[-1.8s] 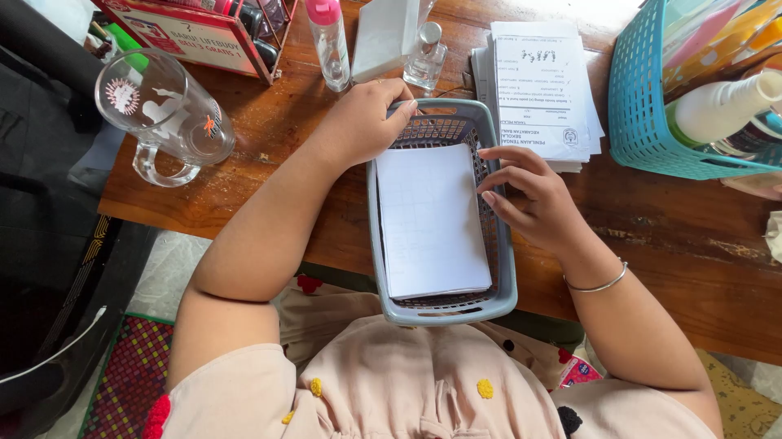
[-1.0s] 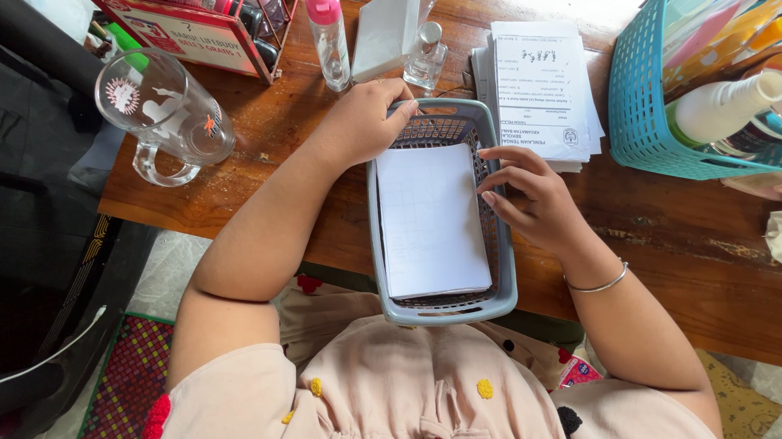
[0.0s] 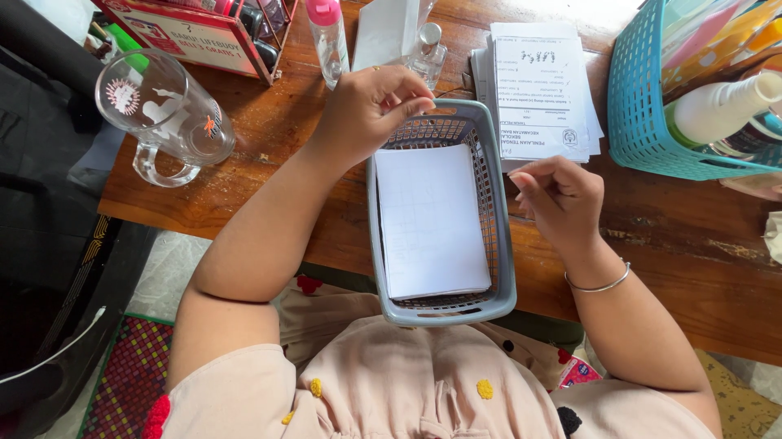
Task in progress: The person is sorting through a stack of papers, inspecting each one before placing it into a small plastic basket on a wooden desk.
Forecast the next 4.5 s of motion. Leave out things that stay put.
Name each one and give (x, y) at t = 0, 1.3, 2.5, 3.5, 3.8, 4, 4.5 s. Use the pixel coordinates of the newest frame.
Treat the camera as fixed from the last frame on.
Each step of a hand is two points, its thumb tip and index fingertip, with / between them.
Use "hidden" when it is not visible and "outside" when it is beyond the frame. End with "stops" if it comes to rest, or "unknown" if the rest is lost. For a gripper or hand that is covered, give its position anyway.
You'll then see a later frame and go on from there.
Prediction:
printed paper sheet with handwritten name: (541, 98) (541, 98) (541, 98) (541, 98) (541, 98) (541, 98) (552, 75)
left hand: (430, 105)/(427, 99) (431, 104)/(414, 119) (433, 106)/(416, 121) (437, 109)/(423, 120) (456, 123)/(441, 129) (504, 168)/(489, 164) (538, 175)/(560, 122)
right hand: (517, 176)/(518, 180) (506, 178)/(499, 147) (515, 163)/(512, 132) (518, 164)/(516, 132) (516, 165)/(521, 128) (519, 165)/(529, 123) (542, 145)/(562, 113)

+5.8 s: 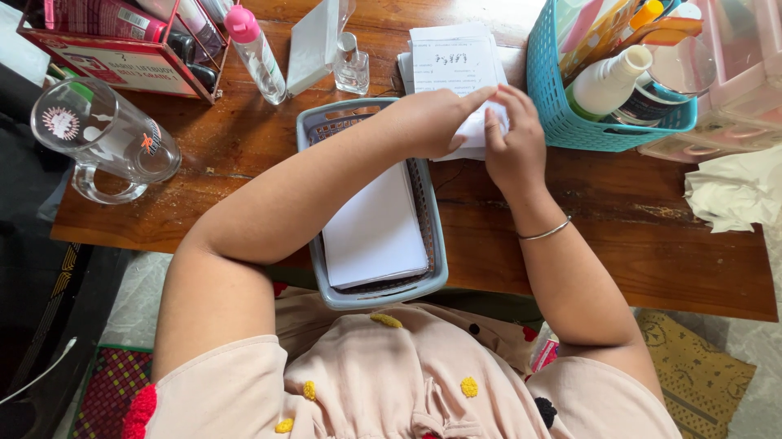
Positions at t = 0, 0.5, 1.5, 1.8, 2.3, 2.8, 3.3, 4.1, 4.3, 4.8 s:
printed paper sheet with handwritten name: (470, 98) (487, 36) (333, 194) (333, 196) (329, 184) (329, 184) (329, 184) (329, 184) (329, 184) hidden
white paper sheet with faint text lines: hidden (461, 103) (461, 103) (461, 103) (461, 103) (461, 103) (458, 90) (466, 98) (425, 109) (357, 175)
left hand: (463, 140)/(487, 86) (445, 27)/(452, 25) (338, 131)/(357, 133) (331, 136)/(359, 139) (354, 139)/(355, 127) (360, 118)/(357, 110) (364, 106)/(358, 101) (365, 87)/(354, 40) (351, 78)/(369, 78) (344, 105)/(349, 115)
right hand: (489, 112)/(490, 96) (512, 99)/(539, 62) (474, 112)/(492, 79) (473, 110)/(489, 79) (427, 157)/(435, 117) (420, 150)/(414, 137) (425, 151)/(424, 125) (532, 122)/(537, 109) (500, 133)/(504, 120) (484, 119)/(492, 93)

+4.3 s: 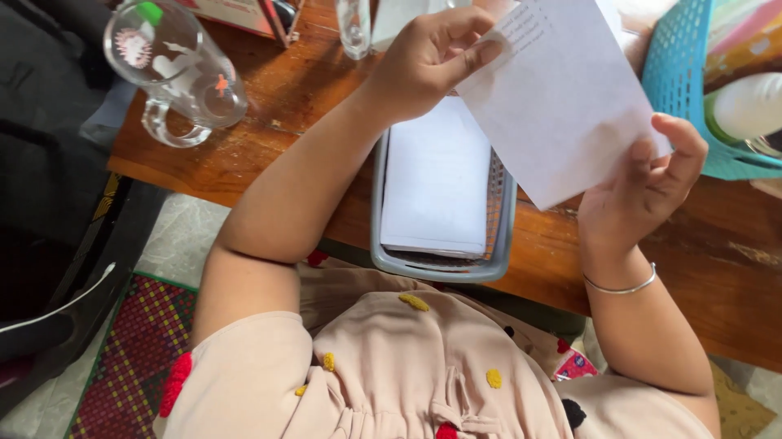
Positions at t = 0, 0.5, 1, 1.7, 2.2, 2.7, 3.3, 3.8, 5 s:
white paper sheet with faint text lines: (560, 98) (443, 156) (435, 172) (432, 184) stops
bundle of printed sheets with diagrams: hidden (565, 78) (565, 78) (565, 78) (558, 71) (564, 73) (604, 70) (609, 91) (556, 116)
left hand: (496, 48)/(508, 51) (455, 74)/(453, 85) (445, 104)/(459, 95) (444, 105)/(429, 111) (451, 106)/(452, 111) (456, 109)/(456, 106) (476, 80)/(486, 68) (515, 101)/(529, 14) (512, 105)/(537, 28)
right hand: (650, 144)/(659, 130) (634, 124)/(649, 92) (628, 113)/(640, 83) (525, 146)/(521, 124) (525, 146)/(521, 121) (532, 140)/(531, 114) (651, 106)/(634, 85) (720, 118)/(711, 97) (632, 108)/(619, 96)

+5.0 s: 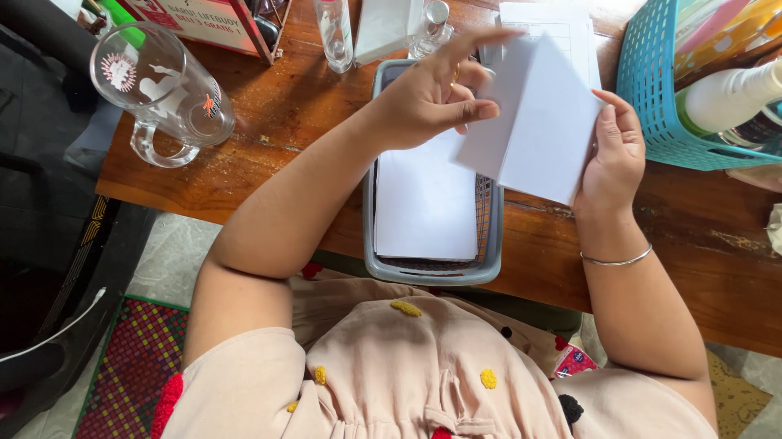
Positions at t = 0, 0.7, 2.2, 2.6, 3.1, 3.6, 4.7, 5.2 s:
bundle of printed sheets with diagrams: (538, 119) (529, 126) (580, 153) (581, 154) (575, 156) (529, 132) (520, 45) (461, 35)
white paper sheet with faint handwriting: hidden hidden hidden hidden hidden hidden (504, 130) (509, 153)
left hand: (496, 111)/(514, 37) (485, 103)/(516, 23) (484, 168)/(520, 97) (486, 168)/(515, 102) (483, 167)/(521, 102) (486, 129)/(514, 35) (456, 72)/(460, 9) unknown
right hand: (610, 108)/(597, 97) (607, 107)/(592, 99) (547, 212)/(541, 208) (556, 127)/(549, 127) (553, 125)/(546, 127) (608, 107)/(600, 105) (555, 126)/(586, 92) (573, 130)/(589, 112)

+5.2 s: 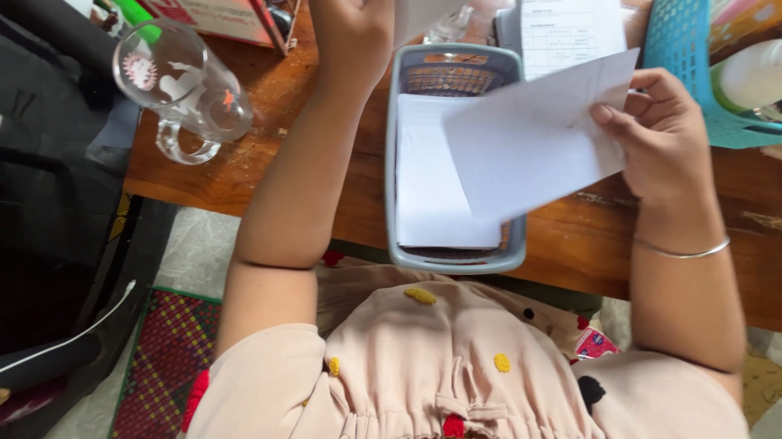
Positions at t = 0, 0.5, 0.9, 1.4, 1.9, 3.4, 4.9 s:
bundle of printed sheets with diagrams: (487, 17) (429, 10) (436, 7) (533, 7) (553, 26) (548, 72) (548, 50)
white paper sheet with faint handwriting: (538, 137) (472, 150) (452, 159) (469, 177) stops
right hand: (600, 110)/(617, 91) (497, 99)/(486, 67) (463, 113)/(464, 83) (631, 33)/outside (593, 83)/(661, 32) (609, 80)/(613, 45) (542, 134)/(565, 86)

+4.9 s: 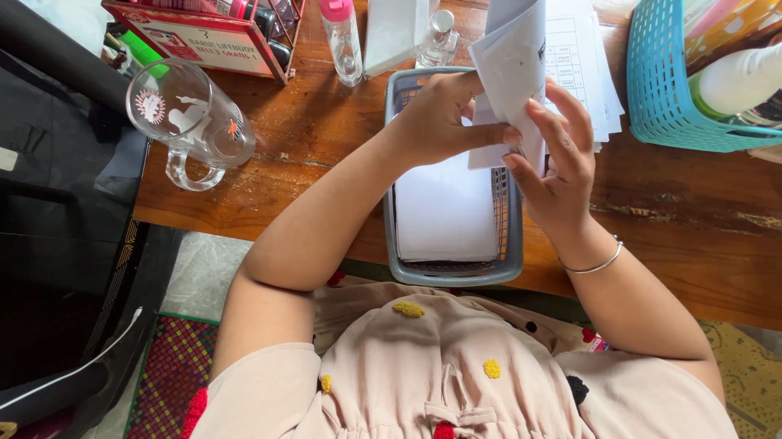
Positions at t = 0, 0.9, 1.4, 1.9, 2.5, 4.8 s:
bundle of printed sheets with diagrams: (513, 76) (538, 81) (529, 81) (536, 79) (536, 81) (443, 58)
left hand: (516, 134)/(522, 95) (492, 113)/(510, 83) (489, 107)/(508, 82) (504, 114)/(516, 84) (499, 113)/(514, 89) (327, 36)/(355, 36)
right hand: (513, 154)/(530, 109) (600, 123)/(610, 84) (525, 155)/(553, 94) (505, 151)/(545, 100) (520, 155)/(565, 92) (480, 191)/(472, 155)

